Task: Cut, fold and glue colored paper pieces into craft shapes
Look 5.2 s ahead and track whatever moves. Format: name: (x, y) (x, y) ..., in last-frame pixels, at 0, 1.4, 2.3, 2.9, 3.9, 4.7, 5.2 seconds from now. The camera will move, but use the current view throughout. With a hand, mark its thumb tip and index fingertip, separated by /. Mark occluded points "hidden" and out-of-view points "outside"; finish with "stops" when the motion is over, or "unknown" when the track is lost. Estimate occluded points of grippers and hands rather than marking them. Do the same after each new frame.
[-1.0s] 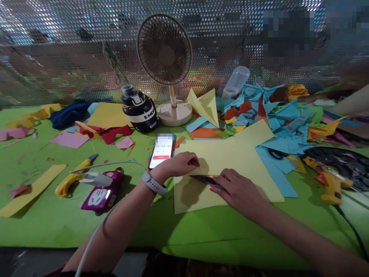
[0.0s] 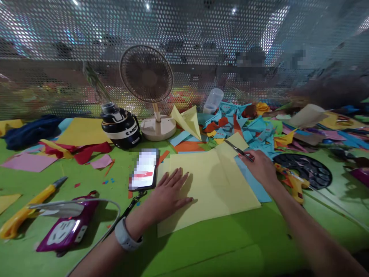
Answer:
small pale yellow folded paper sheet: (193, 172) (199, 175) (201, 182) (197, 177) stops
left hand: (192, 200)/(189, 174) (187, 191)/(196, 181) (186, 192)/(183, 200) (183, 184)/(180, 192) (182, 183)/(180, 189) (182, 182)/(180, 188) (197, 214)/(200, 184)
right hand: (240, 155)/(243, 155) (223, 184)/(210, 175) (215, 182)/(216, 185) (206, 223)/(198, 188) (203, 215)/(197, 185) stops

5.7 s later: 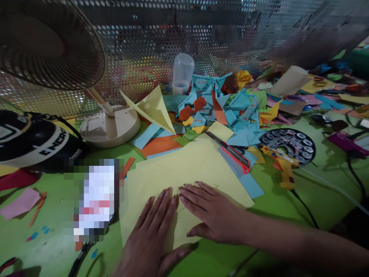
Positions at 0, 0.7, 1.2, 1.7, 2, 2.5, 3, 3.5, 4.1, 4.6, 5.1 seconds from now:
small pale yellow folded paper sheet: (175, 186) (180, 186) (177, 188) (178, 189) (178, 190) (177, 187) (172, 189) (171, 188) (158, 180) (180, 205) (177, 199)
left hand: (187, 249)/(181, 200) (186, 258)/(185, 207) (190, 260)/(187, 204) (188, 265)/(185, 205) outside/(166, 219) unknown
right hand: (189, 238)/(179, 199) (214, 218)/(206, 178) (188, 206)/(195, 207) (187, 212)/(205, 200) (204, 200)/(220, 190) (214, 193)/(227, 185) (177, 175)/(180, 165) (172, 174)/(175, 164) (183, 177)/(186, 166) (204, 187)/(195, 191) (214, 202)/(193, 189)

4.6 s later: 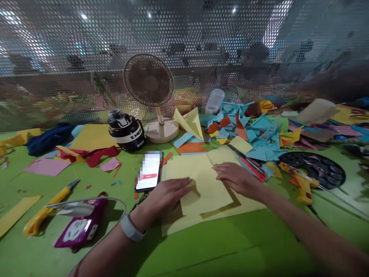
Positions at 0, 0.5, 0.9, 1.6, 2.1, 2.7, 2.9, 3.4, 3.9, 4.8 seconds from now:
small pale yellow folded paper sheet: (203, 186) (201, 184) (197, 178) (194, 173) (193, 172) (192, 170) stops
left hand: (181, 192)/(194, 188) (181, 199)/(190, 193) (185, 202)/(186, 198) (183, 184)/(178, 190) (182, 184)/(178, 186) (208, 226)/(206, 185) (207, 224)/(207, 186) (207, 225)/(206, 186) (207, 226)/(206, 186) (209, 229)/(205, 187)
right hand: (223, 178)/(215, 181) (230, 195)/(213, 181) (234, 200)/(213, 182) (209, 172)/(216, 177) (206, 171)/(214, 175) (210, 169)/(215, 172) (210, 170)/(215, 172) (210, 171)/(215, 172) (206, 179)/(204, 164) (200, 191)/(213, 188)

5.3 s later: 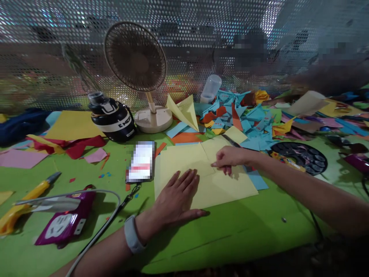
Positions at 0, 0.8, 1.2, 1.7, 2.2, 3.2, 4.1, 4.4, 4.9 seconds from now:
left hand: (204, 217)/(200, 177) (201, 180)/(193, 184) (200, 180)/(184, 190) (182, 187)/(163, 200) (213, 215)/(206, 179) (206, 214)/(204, 175) (179, 174)/(175, 168) (180, 177)/(174, 176) (180, 169)/(174, 169)
right hand: (209, 171)/(220, 169) (198, 181)/(209, 176) (198, 181)/(210, 176) (198, 182)/(209, 175) (237, 151)/(240, 150) (240, 154)/(242, 149) (207, 167)/(204, 156) (198, 174)/(195, 157) (197, 170)/(196, 160)

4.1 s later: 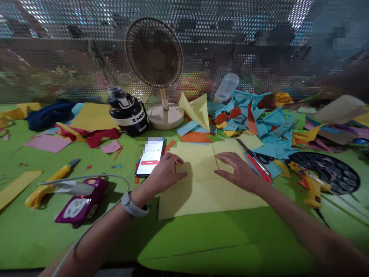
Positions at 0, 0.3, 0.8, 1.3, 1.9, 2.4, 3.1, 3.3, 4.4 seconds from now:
red utility knife with long dark blade: (255, 159) (255, 159) (255, 159) (255, 159) (255, 157) (258, 159) (241, 158) (239, 160) (240, 179)
left hand: (186, 174)/(182, 166) (187, 176)/(181, 175) (187, 168)/(182, 168) (190, 174)/(192, 166) (205, 211)/(209, 176) (205, 214)/(211, 179) unknown
right hand: (216, 170)/(213, 157) (206, 176)/(203, 157) (205, 171)/(204, 160) (204, 172)/(203, 161) (251, 159)/(253, 156) (258, 163)/(256, 157) (245, 163)/(238, 155) (239, 162)/(234, 158) (241, 183)/(234, 172)

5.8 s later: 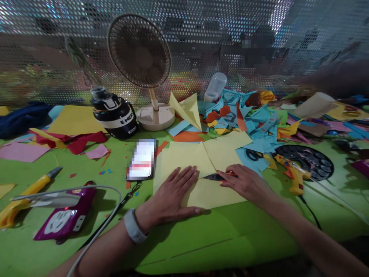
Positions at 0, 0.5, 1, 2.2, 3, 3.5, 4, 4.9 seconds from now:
red utility knife with long dark blade: (221, 178) (217, 179) (216, 181) (212, 181) (211, 181) (208, 182) (204, 182) (200, 184)
left hand: (200, 213)/(201, 172) (201, 213)/(201, 172) (179, 177)/(184, 172) (183, 180)/(187, 177) (183, 181)/(191, 177) (178, 181)/(190, 178) stops
right hand: (222, 183)/(217, 172) (219, 186)/(215, 175) (220, 186)/(216, 176) (214, 186)/(210, 177) (213, 186)/(208, 177) (211, 187)/(207, 179) (208, 189)/(204, 180) (205, 190)/(201, 181)

